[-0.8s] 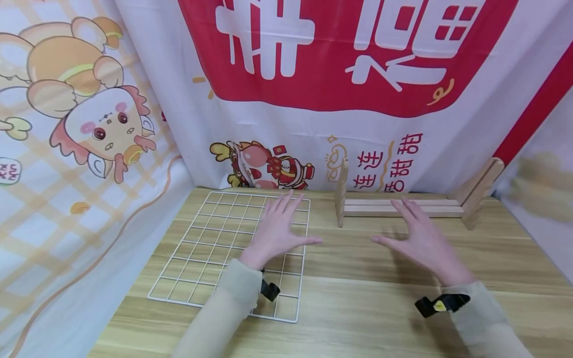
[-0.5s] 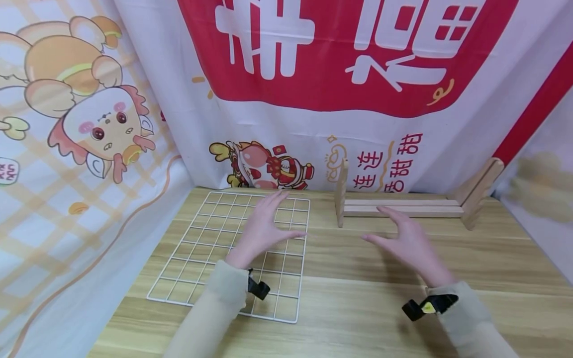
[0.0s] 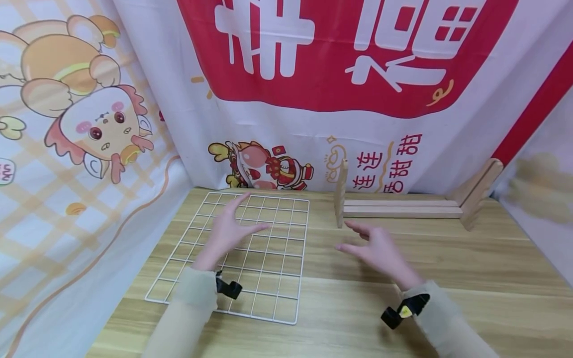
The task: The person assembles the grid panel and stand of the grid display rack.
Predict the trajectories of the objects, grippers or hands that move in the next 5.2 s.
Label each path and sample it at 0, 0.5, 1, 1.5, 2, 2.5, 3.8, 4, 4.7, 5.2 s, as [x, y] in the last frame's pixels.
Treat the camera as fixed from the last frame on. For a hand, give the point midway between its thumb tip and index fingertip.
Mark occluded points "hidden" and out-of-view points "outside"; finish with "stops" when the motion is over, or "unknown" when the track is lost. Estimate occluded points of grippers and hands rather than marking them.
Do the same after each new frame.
white wire grid panel: [240, 248] [240, 248] [240, 248] [239, 248] [243, 248] [258, 250] [261, 250] [261, 251] [262, 246] [258, 234]
left hand: [256, 207] [217, 209] [196, 219] [189, 228] [190, 231] [200, 232] [199, 229] [198, 227] [195, 221] [188, 214]
right hand: [336, 233] [312, 243] [298, 257] [294, 260] [299, 258] [317, 254] [326, 247] [327, 246] [329, 242] [327, 234]

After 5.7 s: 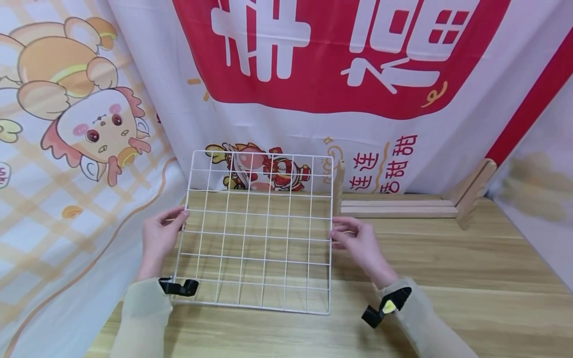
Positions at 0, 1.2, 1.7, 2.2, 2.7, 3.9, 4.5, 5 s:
white wire grid panel: [255, 226] [253, 214] stops
left hand: [183, 208] [173, 196] [168, 194] [157, 177] [189, 159] [195, 162] stops
right hand: [327, 226] [328, 216] [326, 219] [326, 220] [326, 223] [355, 225] [408, 225] [444, 220]

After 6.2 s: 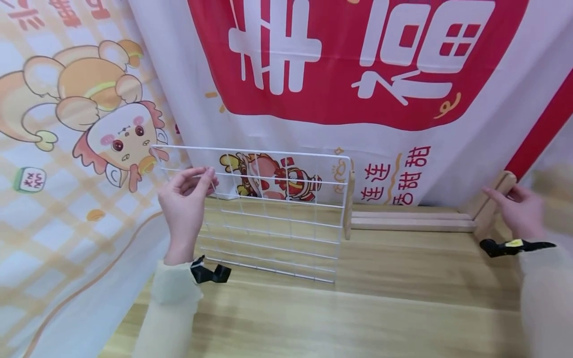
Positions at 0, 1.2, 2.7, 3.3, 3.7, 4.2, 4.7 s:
wooden rack stand: [413, 221] [393, 227] [340, 241] [336, 243] stops
right hand: [487, 185] [466, 198] [411, 215] [406, 217] [403, 219] stops

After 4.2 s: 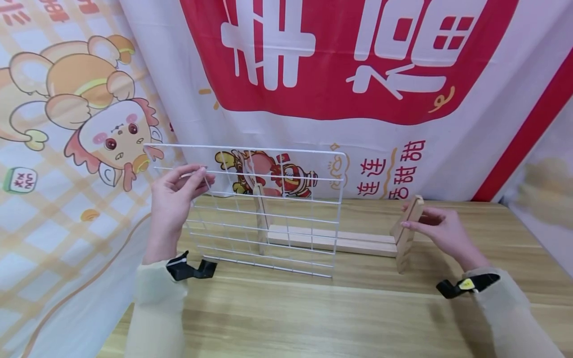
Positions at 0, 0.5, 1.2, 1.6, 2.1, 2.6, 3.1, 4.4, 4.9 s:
white wire grid panel: [253, 221] [255, 221] [268, 224] [278, 227] [281, 227] [292, 231] [304, 204] [322, 150] [331, 133]
left hand: [202, 169] [206, 170] [217, 174] [227, 175] [231, 173] [248, 169] [258, 133] [280, 77] [288, 54]

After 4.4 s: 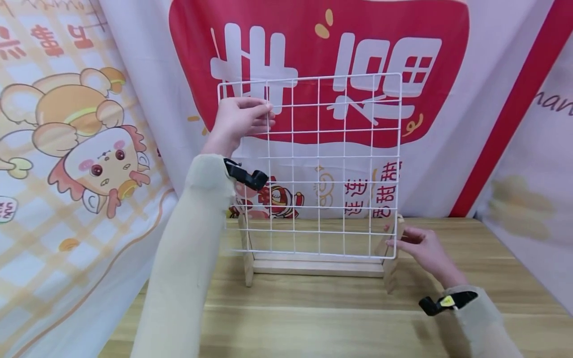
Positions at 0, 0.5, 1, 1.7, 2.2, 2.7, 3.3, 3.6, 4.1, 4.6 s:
white wire grid panel: [307, 170] [315, 154] [326, 134] [318, 137] [317, 136] [320, 139] [317, 142] [320, 144] [320, 146] [320, 149]
left hand: [266, 104] [273, 84] [277, 59] [271, 62] [270, 61] [273, 65] [272, 69] [276, 72] [276, 73] [275, 77]

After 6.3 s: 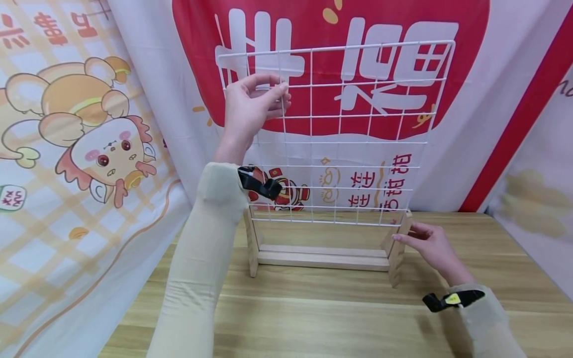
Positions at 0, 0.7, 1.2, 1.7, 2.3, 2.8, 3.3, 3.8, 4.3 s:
white wire grid panel: [326, 153] [325, 160] [325, 165] [325, 167] [324, 169] [322, 173] [322, 178] [323, 186] [323, 190]
left hand: [279, 82] [280, 91] [281, 95] [281, 98] [279, 101] [276, 107] [278, 115] [281, 126] [269, 134]
right hand: [392, 227] [390, 226] [392, 227] [391, 227] [391, 227] [392, 228] [391, 226] [408, 180] [407, 177]

